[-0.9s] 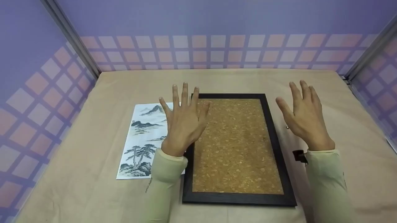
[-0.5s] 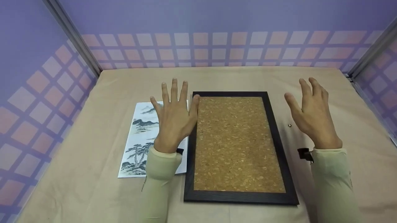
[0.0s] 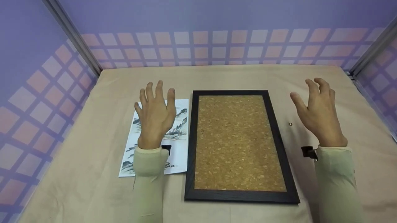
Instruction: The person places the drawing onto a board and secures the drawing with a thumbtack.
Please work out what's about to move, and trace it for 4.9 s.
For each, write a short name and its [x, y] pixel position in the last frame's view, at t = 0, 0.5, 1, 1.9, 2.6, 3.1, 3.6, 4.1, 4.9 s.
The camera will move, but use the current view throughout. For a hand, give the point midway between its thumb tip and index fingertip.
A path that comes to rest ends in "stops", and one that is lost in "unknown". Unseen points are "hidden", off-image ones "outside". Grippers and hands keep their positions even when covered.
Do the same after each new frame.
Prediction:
landscape ink drawing on white paper: [158, 135] [158, 135] [158, 135] [158, 135] [158, 135] [157, 134] [156, 125] [150, 107] [149, 96]
small metal thumbtack: [290, 124] [290, 124] [290, 124] [290, 124] [289, 124] hidden hidden hidden [287, 105]
left hand: [165, 83] [145, 90] [135, 103] [137, 121] [135, 123] [128, 125] [123, 113] [116, 100] [117, 92]
right hand: [298, 83] [302, 86] [302, 91] [290, 108] [285, 123] [286, 122] [286, 122] [286, 119] [285, 103]

